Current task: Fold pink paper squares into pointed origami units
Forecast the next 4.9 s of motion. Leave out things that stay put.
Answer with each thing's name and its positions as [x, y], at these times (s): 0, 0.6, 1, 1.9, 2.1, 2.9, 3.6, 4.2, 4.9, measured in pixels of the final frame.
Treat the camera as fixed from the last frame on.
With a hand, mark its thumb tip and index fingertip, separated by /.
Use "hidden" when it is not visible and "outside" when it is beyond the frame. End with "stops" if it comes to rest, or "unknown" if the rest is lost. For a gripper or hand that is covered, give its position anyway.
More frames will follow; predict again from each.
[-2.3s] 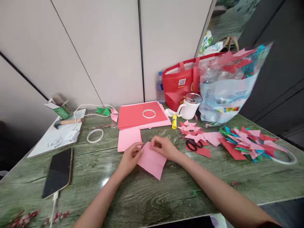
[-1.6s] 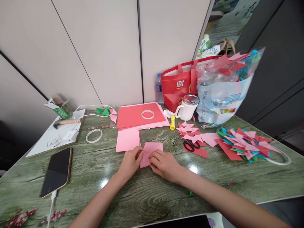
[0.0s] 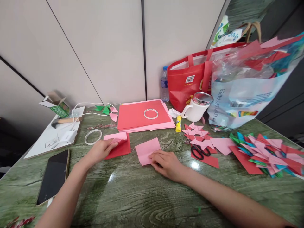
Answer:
left hand: [118, 143]/[115, 149] [127, 163]/[126, 144] [146, 168]/[150, 161] [139, 167]/[146, 161] [143, 176]/[149, 165] [144, 178]/[150, 162] [144, 177]/[151, 161] [151, 176]/[154, 161] [155, 180]/[154, 163]
right hand: [153, 163]/[150, 161] [153, 165]/[150, 164] [153, 165]/[150, 164] [149, 156]/[149, 159] [150, 157]/[151, 159] [149, 159]/[148, 156] [149, 156]/[147, 154] [149, 155]/[146, 150] [150, 154]/[152, 153]

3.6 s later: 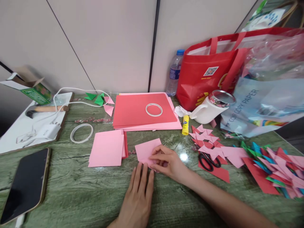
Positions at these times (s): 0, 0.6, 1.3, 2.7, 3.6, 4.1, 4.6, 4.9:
pink paper square: [149, 154] [149, 153] [148, 154] [148, 154] [148, 153] [148, 155] [155, 162] [154, 172]
left hand: [143, 190]/[154, 172] [152, 188]/[157, 171] [156, 193]/[156, 173] [156, 191]/[151, 168] [154, 188]/[149, 167] [158, 210]/[153, 169] [158, 217]/[153, 176] [144, 179]/[145, 178]
right hand: [151, 166]/[148, 162] [151, 164]/[148, 157] [152, 163]/[154, 161] [153, 161]/[151, 161] [151, 163]/[150, 163] [157, 168]/[150, 162] [162, 147]/[157, 146] [156, 155]/[153, 143]

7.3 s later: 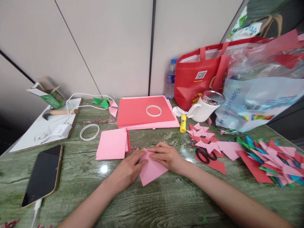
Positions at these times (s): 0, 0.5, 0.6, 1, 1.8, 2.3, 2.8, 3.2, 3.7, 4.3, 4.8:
pink paper square: [152, 168] [152, 168] [152, 168] [152, 168] [152, 168] [151, 168] [151, 169] [150, 169] [152, 167] [152, 167] [152, 178]
left hand: [143, 166]/[149, 162] [143, 166]/[149, 162] [143, 166]/[149, 162] [142, 166]/[149, 162] [144, 166]/[152, 161] [141, 166]/[151, 161] [140, 166]/[150, 161] [140, 165]/[149, 162] [140, 165]/[149, 163] [141, 165]/[150, 163] [143, 161]/[147, 154]
right hand: [153, 159]/[149, 159] [153, 158]/[149, 159] [152, 158]/[149, 160] [153, 158]/[149, 160] [153, 159]/[148, 159] [152, 160]/[150, 160] [152, 160]/[150, 159] [156, 162]/[151, 157] [166, 164]/[159, 159] [159, 162]/[158, 156] [160, 164]/[157, 160]

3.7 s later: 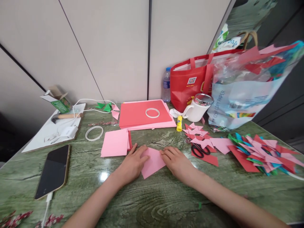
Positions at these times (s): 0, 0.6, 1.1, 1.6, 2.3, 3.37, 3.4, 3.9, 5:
pink paper square: [152, 162] [152, 162] [152, 170] [154, 147] [153, 151] stops
left hand: [141, 160]/[149, 158] [142, 160]/[150, 159] [144, 155]/[147, 149] [140, 160]/[145, 158] [146, 161]/[149, 162] [153, 178]/[153, 168] [153, 178]/[153, 168] [154, 176]/[152, 166] [156, 176]/[152, 164]
right hand: [165, 159]/[159, 155] [159, 157]/[158, 152] [159, 158]/[156, 155] [162, 163]/[157, 166] [157, 160]/[155, 160] [155, 156]/[152, 156] [155, 156]/[152, 156] [155, 156]/[152, 155] [158, 152]/[157, 152]

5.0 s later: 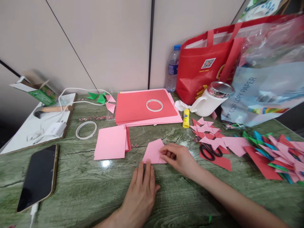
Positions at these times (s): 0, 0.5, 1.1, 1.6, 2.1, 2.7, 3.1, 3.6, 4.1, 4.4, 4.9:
pink paper square: [154, 153] [155, 152] [155, 152] [156, 152] [156, 151] [155, 152] [156, 152] [158, 154] [160, 171] [157, 174] [157, 173]
left hand: [158, 183]/[154, 168] [157, 184]/[155, 169] [157, 184]/[155, 165] [156, 183]/[152, 170] [151, 182]/[151, 174] [146, 170]/[148, 170] [145, 169]/[148, 166] [145, 170]/[148, 168] [150, 175]/[153, 170] [150, 174]/[152, 166] [151, 175]/[151, 167]
right hand: [162, 155]/[160, 154] [161, 154]/[159, 154] [162, 154]/[160, 155] [158, 174]/[150, 166] [160, 172]/[153, 165] [160, 173]/[151, 164] [166, 171]/[159, 166] [185, 170]/[173, 165] [159, 152]/[154, 144] [160, 164]/[159, 159] [158, 160]/[154, 158]

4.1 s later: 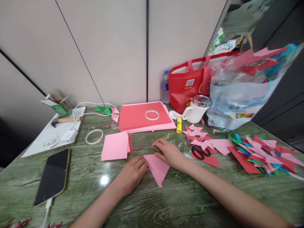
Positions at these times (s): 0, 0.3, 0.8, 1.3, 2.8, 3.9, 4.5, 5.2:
right hand: [157, 153]/[152, 146] [158, 163]/[157, 158] [156, 159]/[153, 158] [158, 162]/[154, 156] [158, 173]/[148, 158] [159, 167]/[152, 166] stops

